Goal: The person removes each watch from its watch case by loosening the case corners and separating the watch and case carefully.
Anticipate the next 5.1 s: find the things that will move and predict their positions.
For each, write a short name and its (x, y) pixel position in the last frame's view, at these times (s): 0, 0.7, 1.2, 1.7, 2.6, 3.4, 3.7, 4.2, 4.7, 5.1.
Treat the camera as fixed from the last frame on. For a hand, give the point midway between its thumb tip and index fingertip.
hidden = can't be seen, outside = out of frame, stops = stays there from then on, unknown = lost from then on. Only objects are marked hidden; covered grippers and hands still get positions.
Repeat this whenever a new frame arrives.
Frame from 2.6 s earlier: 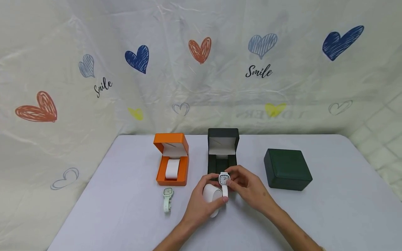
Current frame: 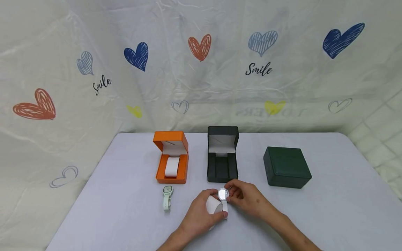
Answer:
white watch cushion: (214, 208) (213, 208) (212, 205) (206, 198) (214, 178) (218, 176) (219, 174) (222, 169) (222, 164) (221, 163)
left hand: (228, 204) (228, 203) (226, 200) (214, 182) (216, 167) (221, 166) (222, 165) (224, 166) (224, 164) (223, 162)
right hand: (231, 196) (231, 196) (231, 195) (233, 194) (231, 176) (231, 177) (231, 176) (234, 169) (234, 165) (233, 163)

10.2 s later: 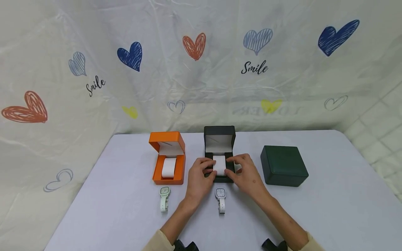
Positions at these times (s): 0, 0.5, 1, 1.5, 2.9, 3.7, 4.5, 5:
left hand: (222, 168) (226, 166) (232, 166) (239, 168) (253, 172) (268, 177) (270, 179) (273, 178)
right hand: (232, 166) (235, 164) (247, 159) (261, 155) (290, 155) (300, 161) (295, 164) (297, 164)

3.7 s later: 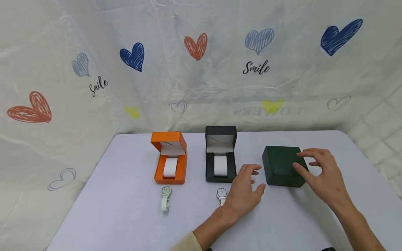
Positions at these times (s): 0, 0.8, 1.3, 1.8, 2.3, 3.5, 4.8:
left hand: (269, 177) (272, 179) (275, 178) (278, 178) (278, 177) (279, 170) (281, 175)

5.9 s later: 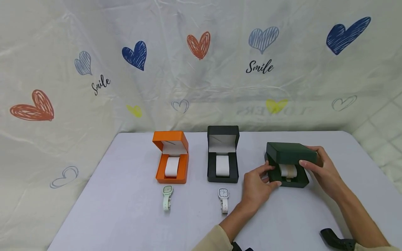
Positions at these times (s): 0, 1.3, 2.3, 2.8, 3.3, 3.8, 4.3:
right hand: (309, 156) (312, 161) (307, 154) (308, 155) (307, 157) (300, 161) (290, 165)

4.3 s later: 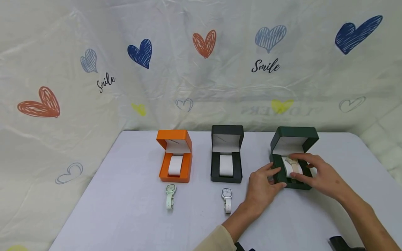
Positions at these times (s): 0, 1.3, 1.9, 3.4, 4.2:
left hand: (289, 176) (289, 177) (290, 177) (287, 170) (294, 163)

